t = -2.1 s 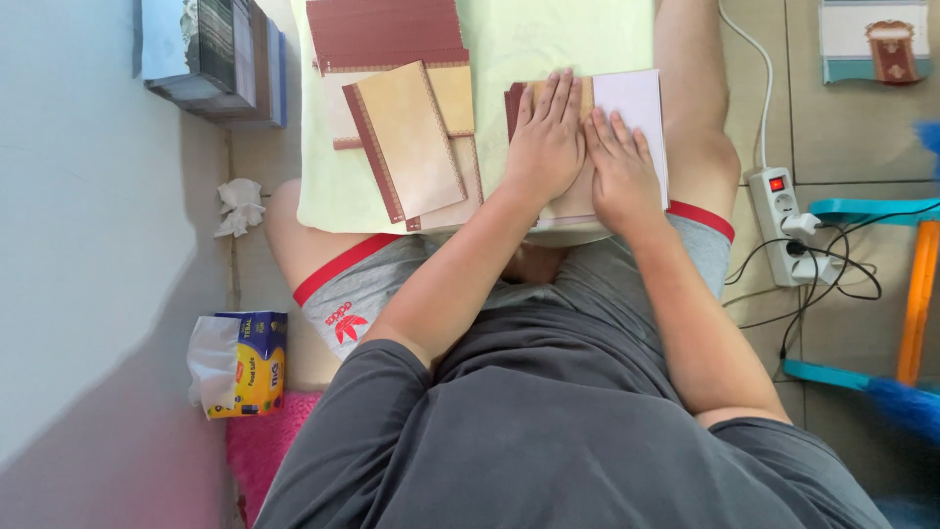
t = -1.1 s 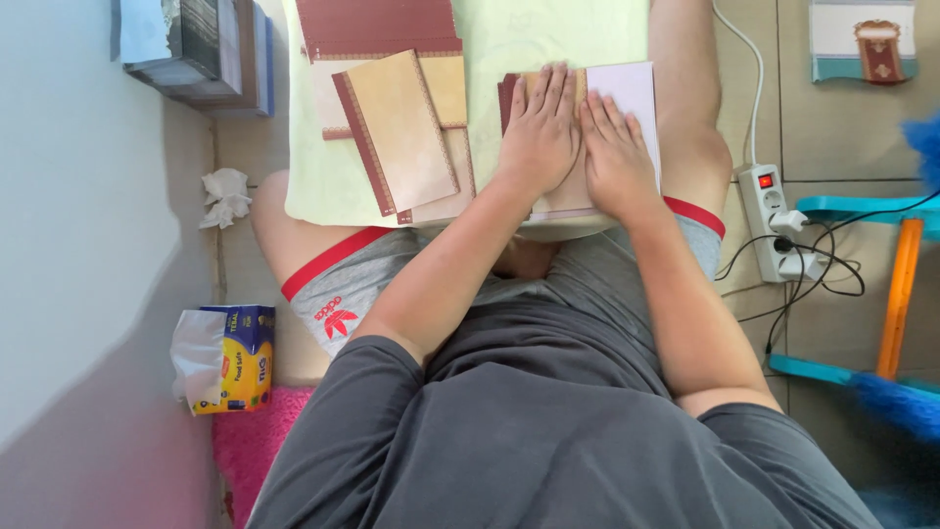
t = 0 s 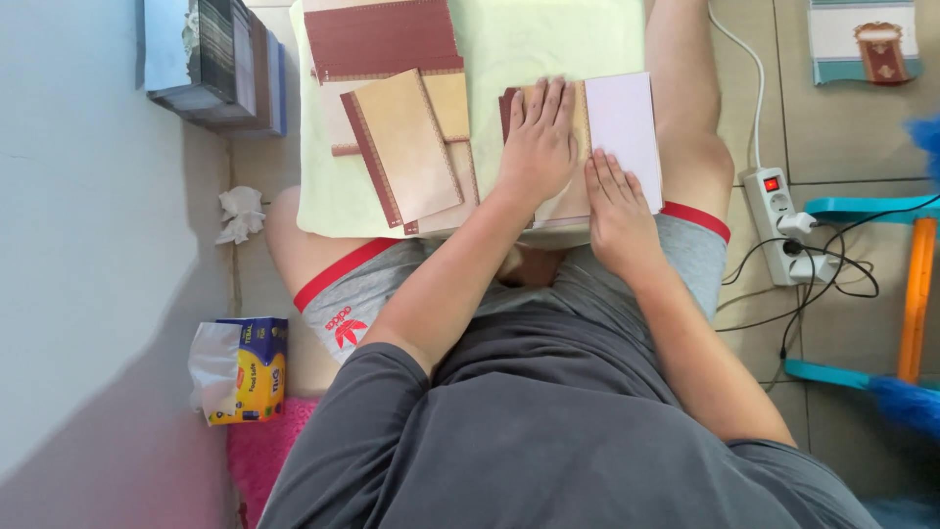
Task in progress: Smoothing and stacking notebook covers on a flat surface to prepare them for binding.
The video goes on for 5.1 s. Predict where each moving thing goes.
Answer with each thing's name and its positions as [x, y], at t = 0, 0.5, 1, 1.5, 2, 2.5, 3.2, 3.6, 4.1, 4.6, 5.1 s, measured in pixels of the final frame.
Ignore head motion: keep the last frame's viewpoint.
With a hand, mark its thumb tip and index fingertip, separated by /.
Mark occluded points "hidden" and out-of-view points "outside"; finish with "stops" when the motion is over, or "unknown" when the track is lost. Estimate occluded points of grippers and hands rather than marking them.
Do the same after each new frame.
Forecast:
tan cover with maroon border: [552, 151] [553, 151] [525, 167] [409, 135] stops
tan cover with maroon border: [620, 125] [620, 125] [620, 125] [620, 125] [606, 134] [602, 143] [570, 143] [542, 148] [535, 150] [549, 155] [548, 154]
left hand: [571, 131]/[564, 85] [574, 132]/[568, 91] [510, 211]/[551, 179] [481, 160]/[462, 132] [589, 149]/[591, 116] [608, 142]/[596, 123] [573, 143]/[584, 125] [580, 138]/[576, 102] [577, 144]/[566, 96] stops
right hand: [591, 206]/[590, 162] [603, 157]/[599, 122] [601, 176]/[609, 151] [619, 172]/[664, 143] [629, 171]/[670, 138] [605, 200]/[609, 142] [599, 184]/[595, 136] [595, 189]/[581, 149] [590, 173]/[580, 134] [581, 140]/[573, 100] [581, 128]/[579, 87]

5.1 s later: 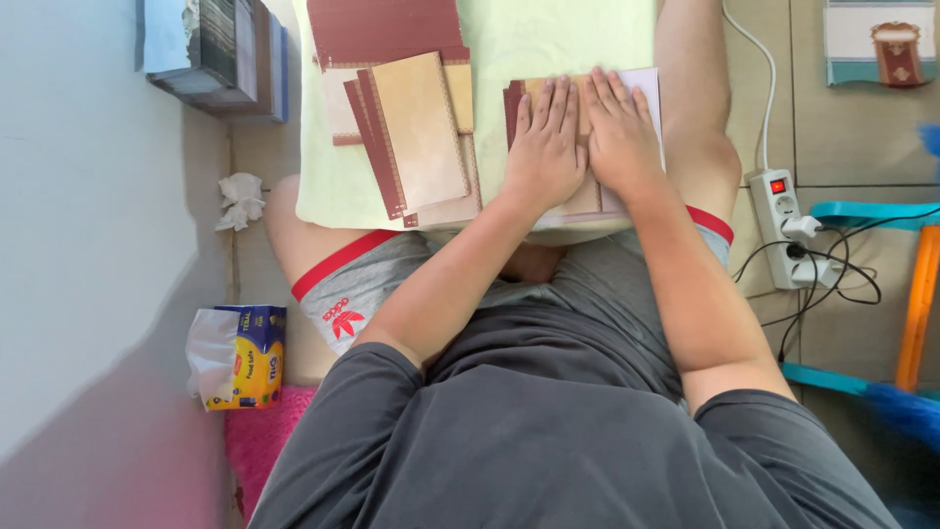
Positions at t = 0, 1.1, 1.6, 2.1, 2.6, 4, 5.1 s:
tan cover with maroon border: [558, 147] [550, 145] [554, 143] [555, 148] [559, 146] [538, 177] [417, 135]
tan cover with maroon border: [646, 88] [646, 88] [646, 88] [646, 88] [646, 88] [646, 88] [598, 139]
left hand: [583, 142]/[569, 88] [582, 117]/[570, 69] [581, 118]/[567, 65] [580, 121]/[569, 74] [578, 117]/[562, 71] [538, 239]/[576, 202] [596, 163]/[610, 123]
right hand: [589, 122]/[588, 81] [593, 184]/[595, 142] [595, 190]/[589, 145] [589, 129]/[586, 84] [596, 116]/[584, 75] [606, 186]/[600, 153] [624, 173]/[668, 148]

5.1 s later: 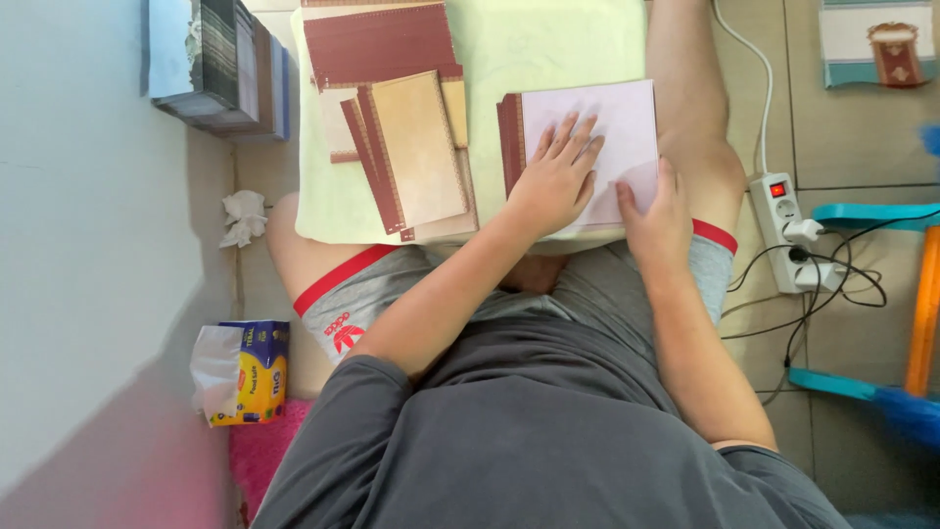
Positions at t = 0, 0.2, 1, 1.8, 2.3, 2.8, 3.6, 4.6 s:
tan cover with maroon border: [583, 157] [584, 152] [559, 157] [541, 157] [546, 161] [543, 160] [545, 162] [547, 173]
left hand: [588, 175]/[600, 136] [592, 174]/[598, 139] [560, 150]/[562, 102] [574, 135]/[568, 93] [571, 142]/[562, 92] stops
right hand: [616, 185]/[659, 159] [618, 193]/[661, 155] [587, 191]/[590, 150] [587, 176]/[576, 137] [588, 209]/[581, 164] [587, 203]/[587, 159] [590, 189]/[580, 148] [585, 171]/[577, 133]

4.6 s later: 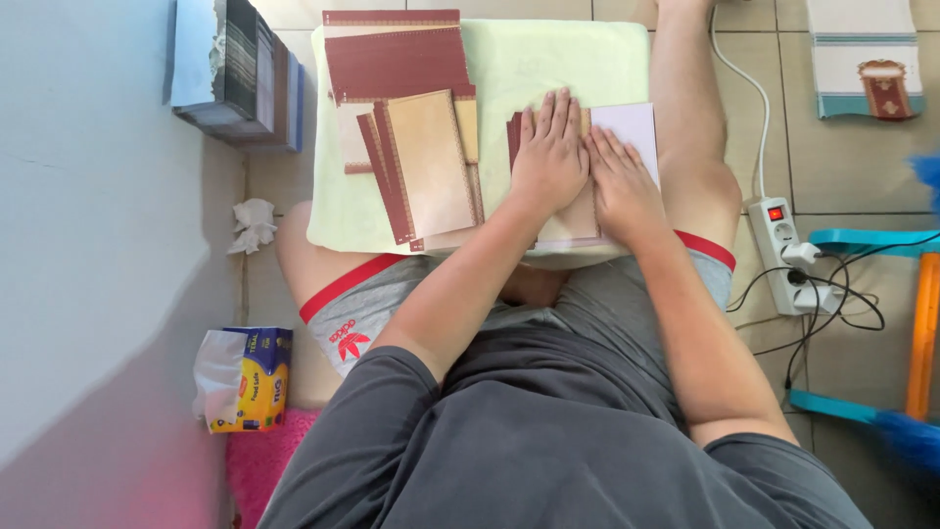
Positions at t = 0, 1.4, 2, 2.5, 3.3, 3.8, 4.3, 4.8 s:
tan cover with maroon border: [558, 175] [556, 165] [556, 170] [553, 165] [558, 174] [560, 173] [558, 176] [536, 192]
left hand: [583, 143]/[569, 100] [583, 132]/[569, 95] [582, 141]/[589, 104] [583, 135]/[578, 97] [585, 154]/[583, 105] [583, 143]/[594, 107] [579, 148]/[578, 109] [549, 268]/[579, 214]
right hand: [594, 176]/[587, 138] [595, 168]/[594, 128] [598, 176]/[589, 133] [596, 183]/[587, 141] [608, 202]/[590, 165] [605, 219]/[598, 177] [598, 183]/[595, 140] [600, 217]/[603, 181]

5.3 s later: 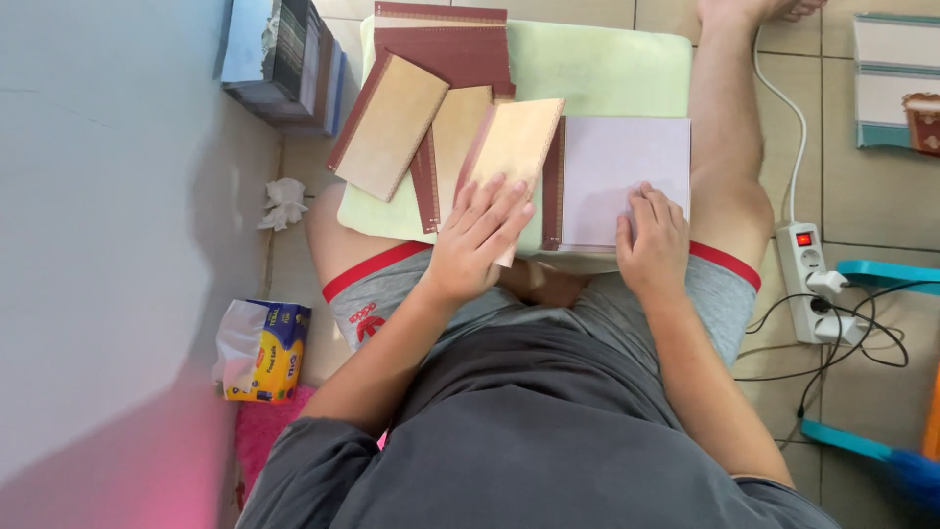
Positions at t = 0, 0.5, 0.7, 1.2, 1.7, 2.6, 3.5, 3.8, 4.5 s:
tan cover with maroon border: [388, 125] [388, 125] [394, 116] [422, 100] stops
tan cover with maroon border: [504, 173] [452, 152] stops
tan cover with maroon border: [617, 182] [617, 182] [617, 182] [617, 182] [617, 182] [621, 173] [585, 179] stops
left hand: [512, 234]/[540, 203] [463, 198]/[436, 135] [366, 144]/[342, 121] [480, 173]/[482, 149] [558, 423]/[642, 332] [618, 194]/[623, 157] [613, 164]/[625, 122] [614, 158]/[611, 111] [613, 158]/[609, 115]
right hand: [619, 218]/[631, 197] [532, 241]/[527, 211] [491, 228]/[492, 187] [530, 220]/[530, 177] [689, 195]/[699, 173] [649, 208]/[681, 174] [623, 219]/[614, 190] [619, 223]/[619, 178] [621, 189]/[617, 152]

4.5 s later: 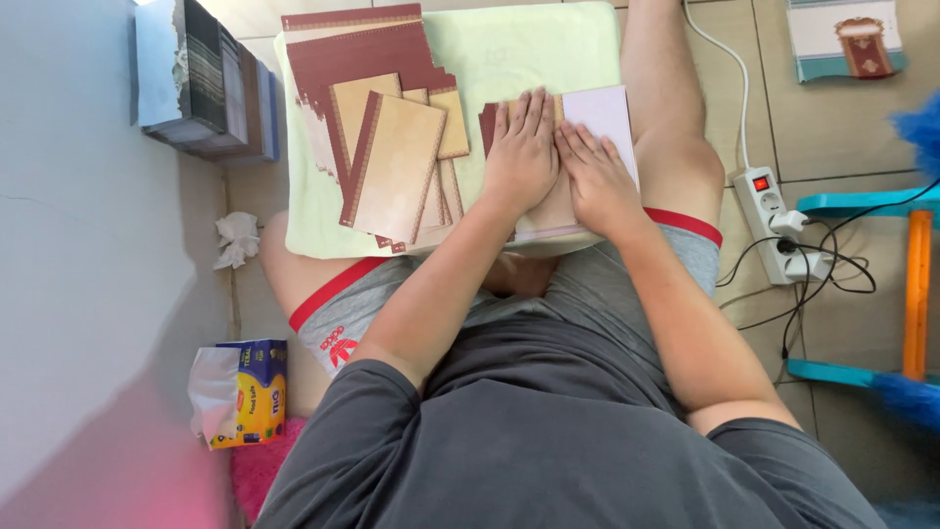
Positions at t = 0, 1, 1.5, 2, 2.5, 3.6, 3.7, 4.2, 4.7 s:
tan cover with maroon border: [532, 165] [535, 165] [531, 164] [532, 163] [535, 164] [396, 162] stops
tan cover with maroon border: [599, 115] [599, 115] [599, 115] [599, 115] [599, 115] [599, 115] [599, 115] [564, 158] [545, 165]
left hand: [556, 140]/[544, 97] [561, 137]/[548, 95] [556, 141]/[545, 93] [555, 135]/[543, 92] [563, 141]/[545, 100] [464, 212]/[441, 170] [505, 193]/[503, 160] [580, 183]/[574, 134] [581, 161]/[574, 139]
right hand: [569, 170]/[559, 134] [561, 141]/[564, 100] [571, 202]/[566, 162] [573, 194]/[565, 153] [569, 135]/[562, 97] [602, 182]/[642, 155] [600, 182]/[642, 154] [608, 185]/[647, 144] [564, 210]/[576, 160]

